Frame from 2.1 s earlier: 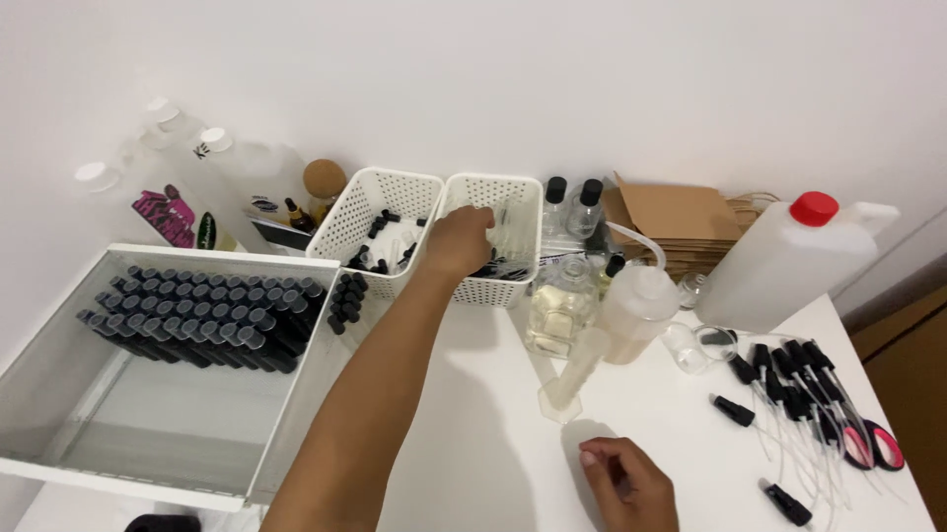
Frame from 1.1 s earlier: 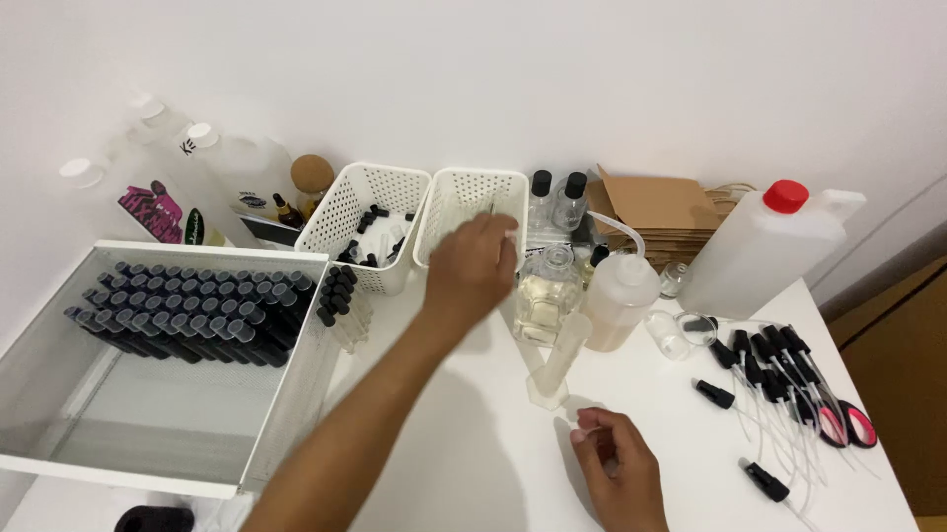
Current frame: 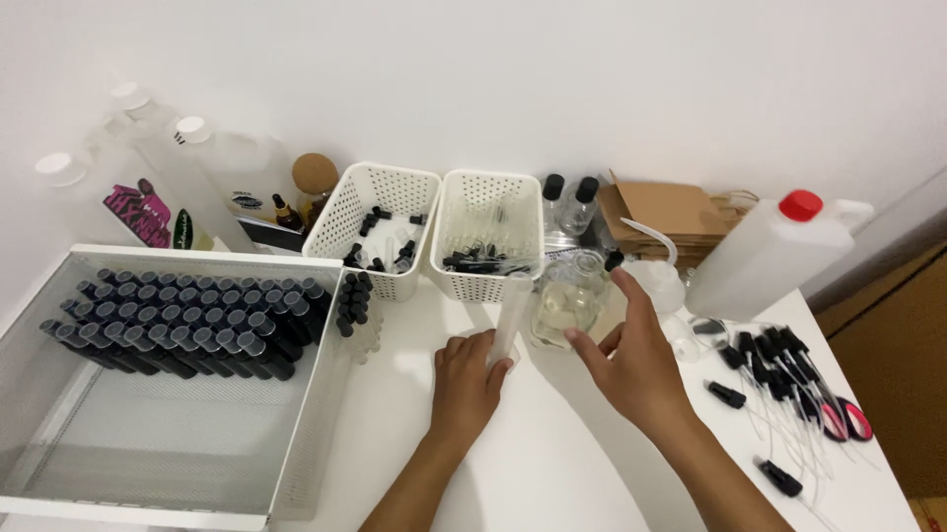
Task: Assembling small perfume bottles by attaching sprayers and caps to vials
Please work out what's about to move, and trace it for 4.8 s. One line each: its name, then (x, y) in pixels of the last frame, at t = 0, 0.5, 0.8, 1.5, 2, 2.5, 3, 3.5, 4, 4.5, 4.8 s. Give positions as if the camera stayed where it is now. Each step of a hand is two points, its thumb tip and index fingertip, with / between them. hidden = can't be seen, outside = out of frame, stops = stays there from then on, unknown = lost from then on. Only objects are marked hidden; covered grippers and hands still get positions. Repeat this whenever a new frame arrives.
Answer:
clear glass perfume bottle: (570, 304) (566, 321) (573, 359) (596, 331) (599, 322) (603, 315) stops
right hand: (571, 333)/(617, 275) (555, 345)/(600, 297) (538, 390)/(617, 331) (574, 376)/(595, 286) (585, 366)/(566, 283) (594, 358)/(564, 274) (596, 357)/(555, 272) stops

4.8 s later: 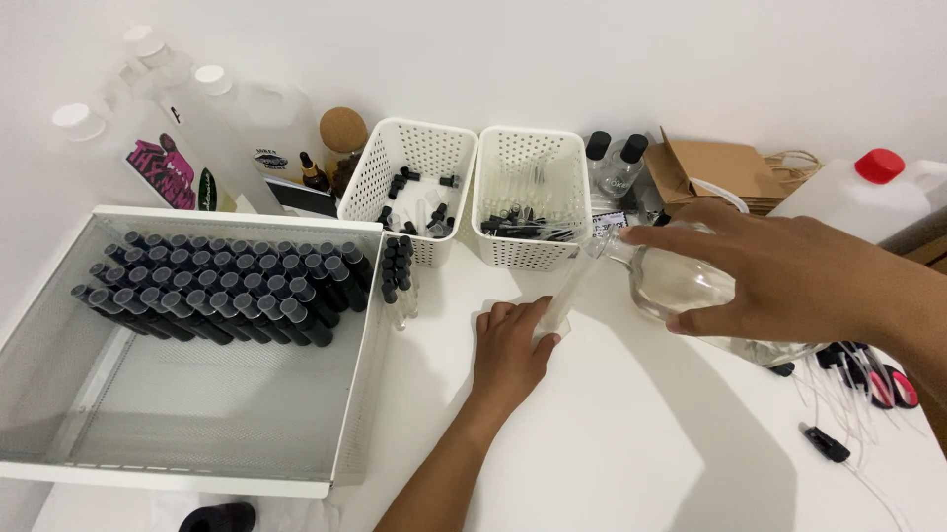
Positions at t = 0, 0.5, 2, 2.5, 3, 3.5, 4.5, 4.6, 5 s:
clear glass perfume bottle: (675, 278) (675, 279) (624, 291) (623, 266) stops
squeeze wash bottle with curved spout: (725, 263) (725, 263) (725, 263) (725, 263) (715, 271) (707, 332) (715, 350) stops
right hand: (677, 324)/(628, 231) (676, 325)/(628, 234) (606, 320)/(670, 242) (663, 300)/(712, 313) (659, 297)/(735, 263) (672, 372)/(730, 304) (685, 385)/(748, 319) stops

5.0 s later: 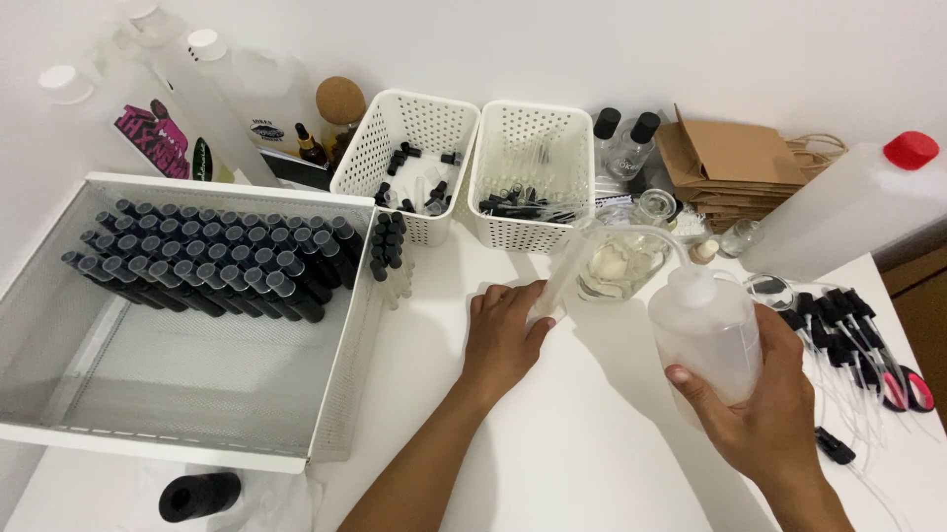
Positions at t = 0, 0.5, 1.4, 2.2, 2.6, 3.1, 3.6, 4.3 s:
translucent plastic measuring cylinder: (564, 269) (564, 268) (567, 270) (567, 270) (567, 270) (567, 270) (567, 270) (618, 268)
squeeze wash bottle with curved spout: (706, 338) (709, 337) (710, 271) (712, 257) stops
small clear glass vial: hidden hidden hidden hidden hidden (521, 142) (470, 226) (539, 254)
left hand: (548, 323)/(545, 286) (549, 322)/(546, 287) (514, 300)/(532, 272) (520, 210)/(525, 205) (517, 193)/(528, 190) (487, 120)/(498, 124) (441, 211)/(465, 209) (535, 266)/(544, 248)
right hand: (678, 376)/(750, 309) (678, 381)/(759, 311) (667, 299)/(784, 267) (657, 355)/(707, 337) (662, 356)/(707, 337) (658, 354)/(698, 325) (597, 286)/(635, 239) (620, 278)/(608, 251)

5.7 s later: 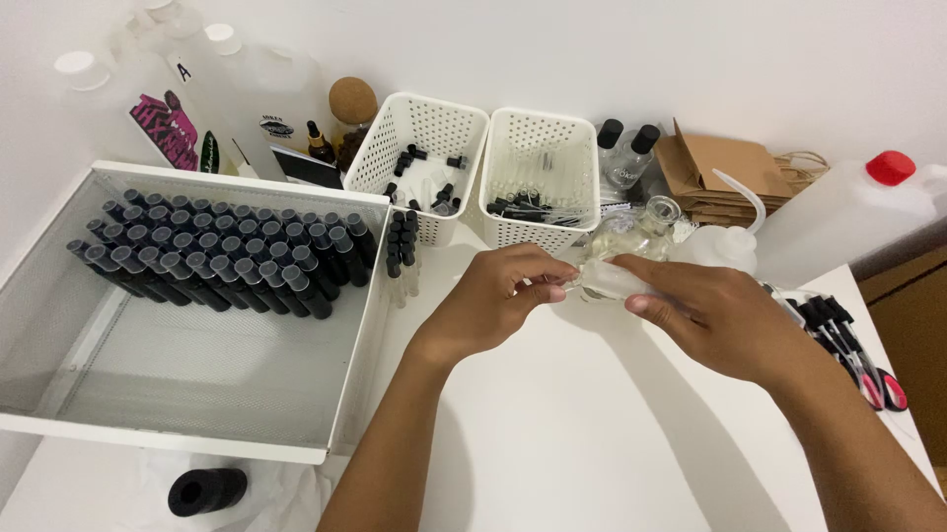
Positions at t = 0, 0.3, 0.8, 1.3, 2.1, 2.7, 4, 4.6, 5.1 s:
translucent plastic measuring cylinder: (629, 288) (628, 288) (626, 287) (625, 283) (616, 278) stops
right hand: (637, 300)/(614, 259) (636, 302)/(612, 258) (635, 300)/(611, 257) (635, 298)/(609, 255) (623, 288)/(597, 248) stops

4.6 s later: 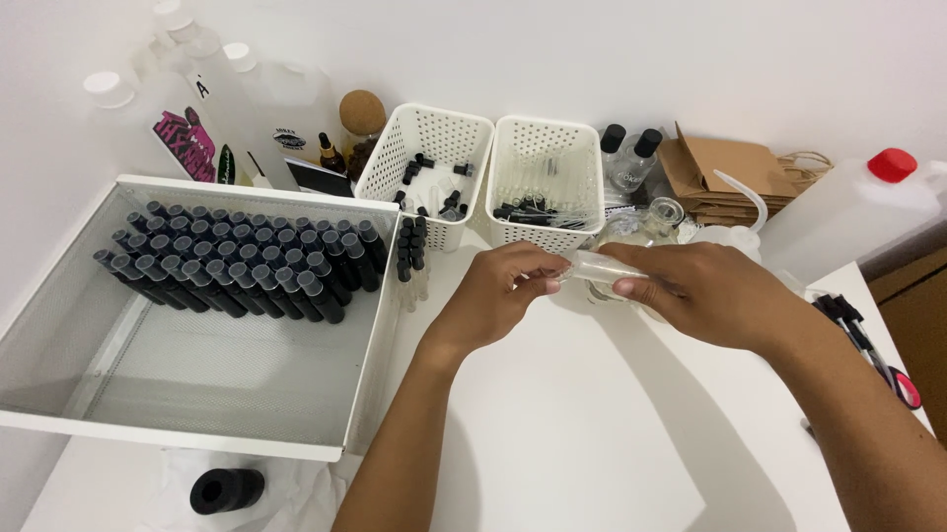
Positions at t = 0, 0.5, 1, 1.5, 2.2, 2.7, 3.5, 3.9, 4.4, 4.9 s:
translucent plastic measuring cylinder: (617, 275) (617, 275) (617, 274) (617, 273) (615, 267) (616, 266) (724, 321) stops
small clear glass vial: (558, 276) (558, 276) (557, 276) (557, 277) (556, 277) (558, 280) (578, 299) (590, 307) (620, 303) (586, 309)
left hand: (557, 280)/(570, 270) (557, 280)/(570, 269) (556, 280)/(568, 271) (556, 280)/(569, 269) (555, 277)/(566, 272) (559, 280)/(569, 277) (582, 303)/(580, 296) (591, 308)/(592, 299) (632, 307)/(631, 299) (538, 107)/(540, 108)
right hand: (624, 283)/(594, 249) (622, 285)/(594, 249) (620, 284)/(594, 251) (622, 283)/(595, 250) (614, 277)/(588, 249) (610, 276)/(596, 243) (734, 323)/(745, 289) (808, 343)/(856, 324) (611, 321)/(607, 308) (580, 321)/(577, 316)

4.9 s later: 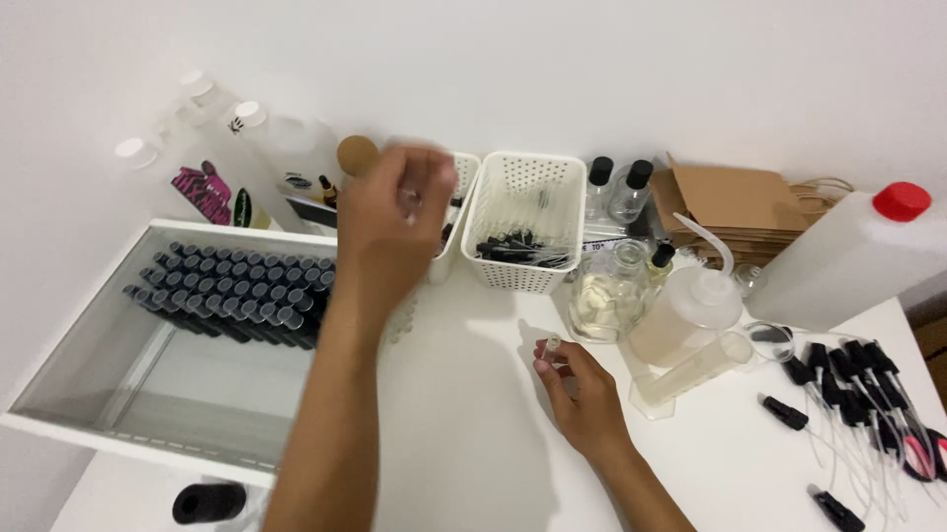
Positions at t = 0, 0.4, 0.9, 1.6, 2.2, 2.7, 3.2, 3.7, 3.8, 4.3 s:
small clear glass vial: (550, 352) (542, 352) (544, 348) (534, 347) (524, 363) (525, 360) (526, 359) (528, 359) (525, 360) (535, 365)
small black sprayer with dip tube: hidden hidden hidden (442, 248) (461, 330) (469, 334) (475, 329) (480, 336) (485, 346) (521, 353)
left hand: (443, 170)/(450, 170) (494, 247)/(499, 258) (482, 241)/(490, 249) (443, 284)/(435, 295) (457, 324)/(445, 340) (464, 326)/(449, 348) (471, 322)/(457, 335) (474, 330)/(462, 345) (480, 345)/(486, 350) (535, 381)/(538, 352)
right hand: (542, 364)/(542, 358) (534, 370)/(535, 356) (536, 370)/(536, 352) (546, 364)/(534, 338) (537, 378)/(522, 351) (539, 375)/(522, 350) (541, 375)/(524, 348) (542, 376)/(525, 349) (539, 379)/(524, 351) (549, 374)/(542, 362)

